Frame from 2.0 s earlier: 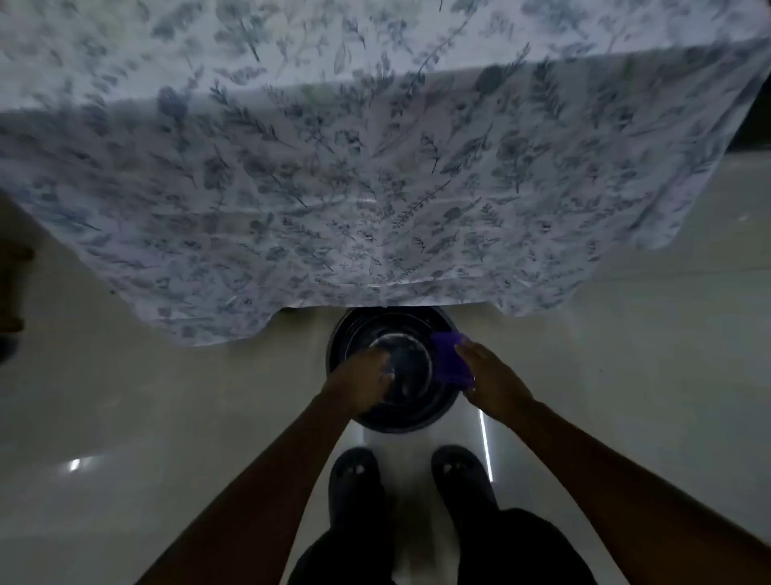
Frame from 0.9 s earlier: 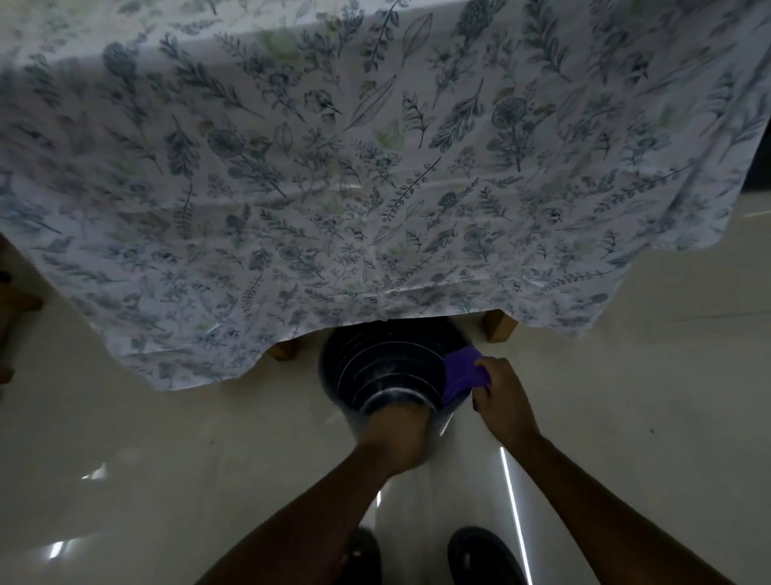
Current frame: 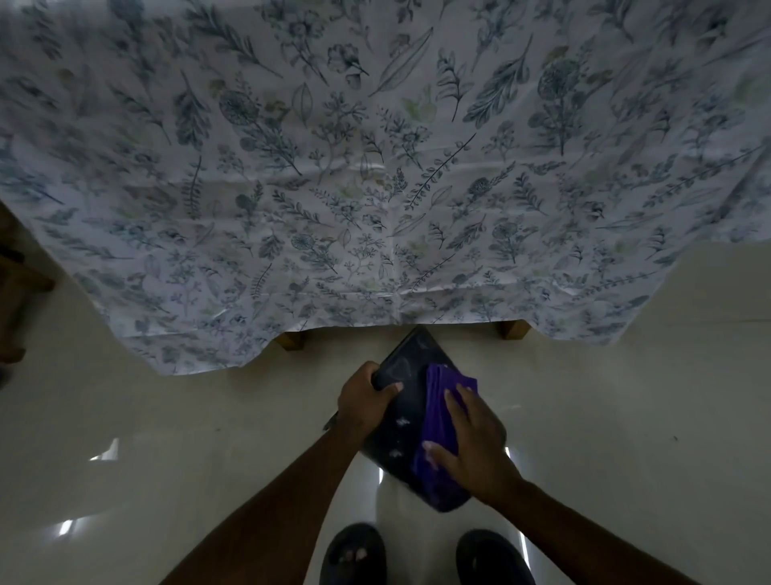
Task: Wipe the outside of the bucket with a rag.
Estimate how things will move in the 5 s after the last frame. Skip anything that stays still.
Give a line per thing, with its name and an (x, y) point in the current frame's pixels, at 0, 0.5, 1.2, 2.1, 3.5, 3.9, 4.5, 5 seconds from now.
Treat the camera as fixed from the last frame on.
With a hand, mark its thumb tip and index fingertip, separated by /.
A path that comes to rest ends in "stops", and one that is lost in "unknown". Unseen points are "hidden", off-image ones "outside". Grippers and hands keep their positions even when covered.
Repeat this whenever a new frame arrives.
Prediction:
black plastic bucket: (419, 422) (424, 430) (429, 425) (430, 418) (425, 419) (425, 419) (428, 419) (431, 406)
purple rag: (446, 425) (454, 415) (425, 415) (427, 413) (433, 421) (468, 416) (442, 420) (430, 407)
left hand: (401, 383)/(387, 380) (389, 395)/(379, 394) (393, 389)/(383, 385) (391, 384)/(387, 371) (393, 384)/(386, 371) (393, 378)/(386, 365) (402, 368)/(395, 359) (396, 375)/(390, 372)
right hand: (423, 442)/(447, 391) (444, 405)/(454, 374) (413, 406)/(412, 373) (409, 415)/(413, 379) (414, 420)/(417, 385) (449, 407)/(458, 385) (426, 414)/(429, 380) (407, 405)/(419, 368)

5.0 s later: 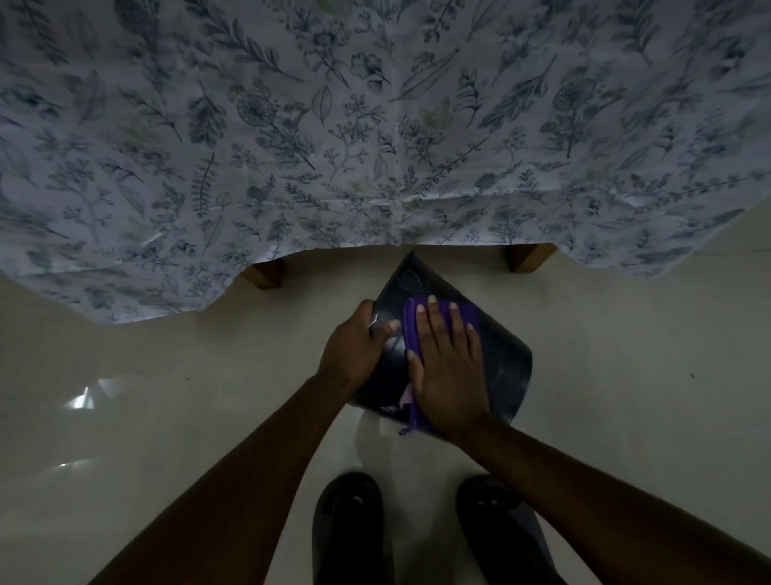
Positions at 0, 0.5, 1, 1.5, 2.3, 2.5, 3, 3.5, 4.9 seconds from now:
black plastic bucket: (440, 355) (432, 365) (420, 380) (401, 401) (413, 358) (415, 348) (411, 355) (413, 352) (421, 340)
purple rag: (438, 356) (427, 356) (428, 361) (410, 373) (451, 359) (416, 362) (426, 357) (421, 354) (428, 368)
left hand: (397, 318)/(388, 314) (395, 312)/(384, 312) (387, 310)/(377, 312) (375, 311)/(368, 319) (368, 312)/(364, 313) (373, 297)/(370, 299) (369, 305)/(368, 307) (370, 301)/(370, 305) (367, 293)/(368, 304)
right hand: (411, 354)/(424, 308) (406, 338)/(414, 300) (413, 327)/(417, 302) (388, 352)/(396, 316) (430, 352)/(439, 316) (387, 373)/(386, 329) (401, 355)/(401, 315) (397, 351)/(395, 312) (404, 391)/(401, 346)

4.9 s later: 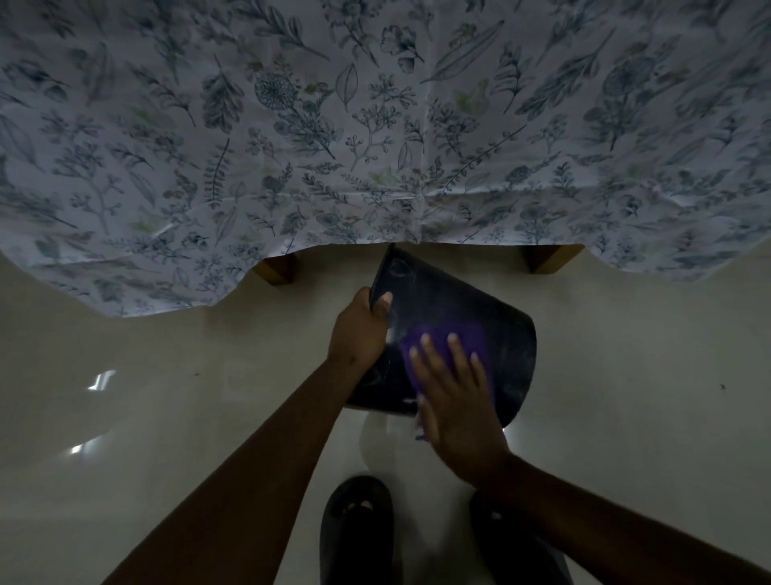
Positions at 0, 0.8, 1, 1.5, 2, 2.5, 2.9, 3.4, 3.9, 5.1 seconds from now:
black plastic bucket: (440, 341) (432, 353) (434, 349) (436, 349) (436, 365) (437, 363) (429, 375) (438, 377) (437, 376) (448, 345)
purple rag: (447, 372) (451, 334) (445, 367) (456, 337) (468, 354) (477, 352) (449, 353) (456, 378) (457, 366) (464, 383)
left hand: (385, 291)/(384, 303) (382, 296)/(381, 310) (383, 294)/(382, 310) (384, 311)/(385, 317) (384, 292)/(385, 307) (382, 289)/(381, 302) (401, 296)/(394, 302) (401, 300)/(399, 311) (398, 300)/(396, 311) (402, 293)/(399, 300)
right hand: (422, 395)/(419, 348) (437, 306)/(440, 279) (420, 384)/(417, 340) (442, 316)/(447, 285) (454, 340)/(461, 308) (457, 335)/(465, 304) (432, 327)/(435, 297) (434, 368)/(429, 332) (444, 348)/(444, 311) (428, 412)/(409, 372)

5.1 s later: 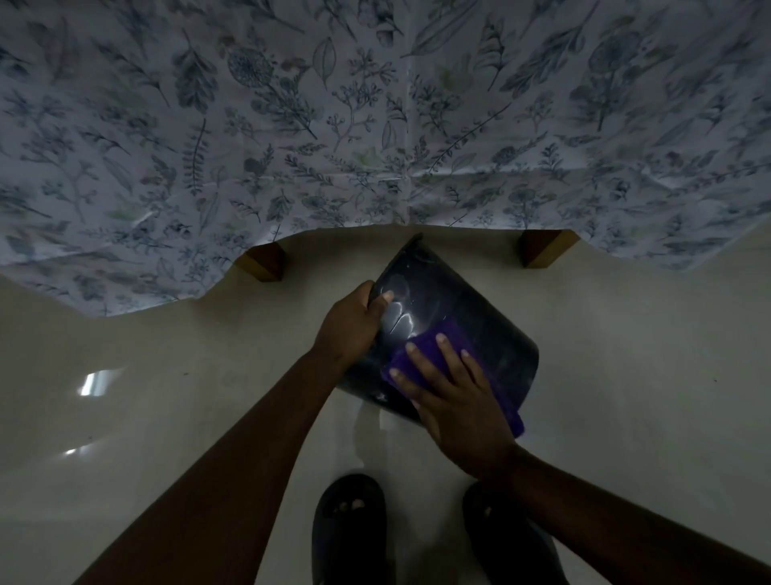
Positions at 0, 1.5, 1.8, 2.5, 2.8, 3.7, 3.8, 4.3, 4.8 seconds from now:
black plastic bucket: (437, 340) (433, 344) (432, 345) (430, 345) (428, 345) (425, 353) (422, 356) (429, 346) (425, 349)
purple rag: (453, 379) (460, 336) (438, 339) (446, 321) (433, 363) (458, 323) (454, 329) (460, 339) (438, 334)
left hand: (389, 288)/(387, 295) (380, 301)/(379, 301) (383, 295)/(384, 301) (381, 296)/(380, 300) (379, 297)/(378, 305) (378, 299)/(379, 303) (378, 294)/(376, 300) (374, 301)/(373, 310) (375, 295)/(372, 305)
right hand: (417, 409)/(397, 369) (441, 328)/(451, 292) (419, 320)/(420, 284) (440, 277)/(439, 258) (411, 365)/(406, 325) (459, 275)/(448, 279) (459, 288)/(453, 283) (453, 310)/(459, 284) (432, 302)/(436, 275)

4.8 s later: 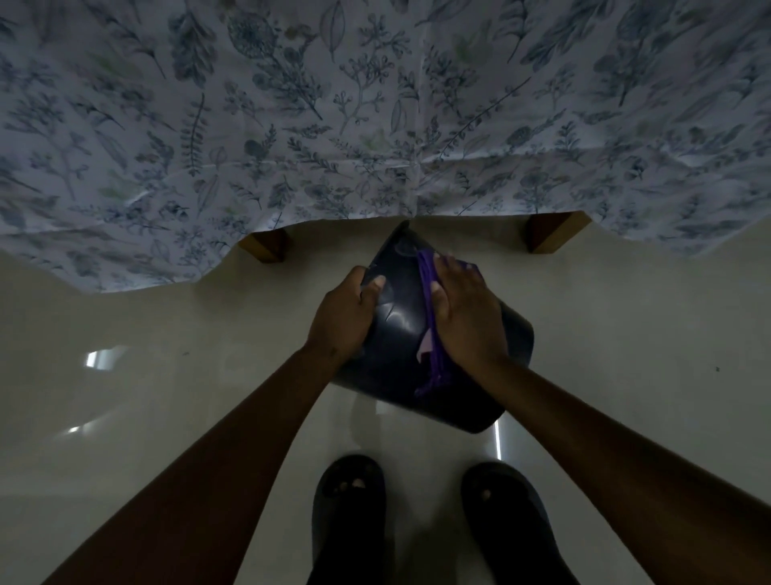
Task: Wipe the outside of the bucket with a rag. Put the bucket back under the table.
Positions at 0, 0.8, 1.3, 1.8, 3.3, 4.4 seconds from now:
black plastic bucket: (430, 332) (429, 327) (423, 336) (429, 339) (402, 334) (404, 340)
purple rag: (443, 317) (427, 348) (448, 303) (435, 323) (490, 316) (495, 329)
left hand: (380, 275)/(377, 286) (376, 271)/(380, 283) (370, 280)/(372, 293) (370, 281)/(372, 296) (405, 447)/(415, 429) (352, 395)/(324, 324)
right hand: (438, 284)/(443, 257) (398, 372)/(396, 326) (428, 268)/(451, 256) (426, 309)/(426, 268) (468, 346)/(478, 325) (494, 338)/(528, 308)

